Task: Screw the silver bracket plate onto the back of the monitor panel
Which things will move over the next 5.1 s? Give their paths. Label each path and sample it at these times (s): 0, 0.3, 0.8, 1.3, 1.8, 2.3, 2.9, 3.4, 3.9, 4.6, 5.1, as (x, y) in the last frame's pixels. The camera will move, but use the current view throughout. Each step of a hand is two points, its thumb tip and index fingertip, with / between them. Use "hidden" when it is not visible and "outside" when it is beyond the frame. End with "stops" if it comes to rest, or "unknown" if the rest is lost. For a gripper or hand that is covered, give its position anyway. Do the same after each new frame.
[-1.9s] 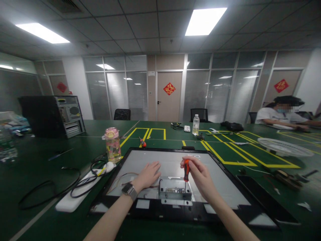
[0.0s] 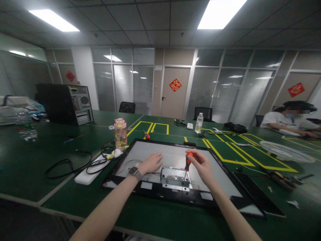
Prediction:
right hand: (188, 156)/(187, 154) (189, 156)/(187, 154) (191, 154)/(187, 152) (191, 154)/(186, 151) (191, 154)/(188, 152) (191, 155)/(187, 153) (193, 153)/(188, 152) (193, 153)/(188, 151) (192, 153)/(189, 151) (195, 151)/(189, 148) (191, 155)/(186, 148)

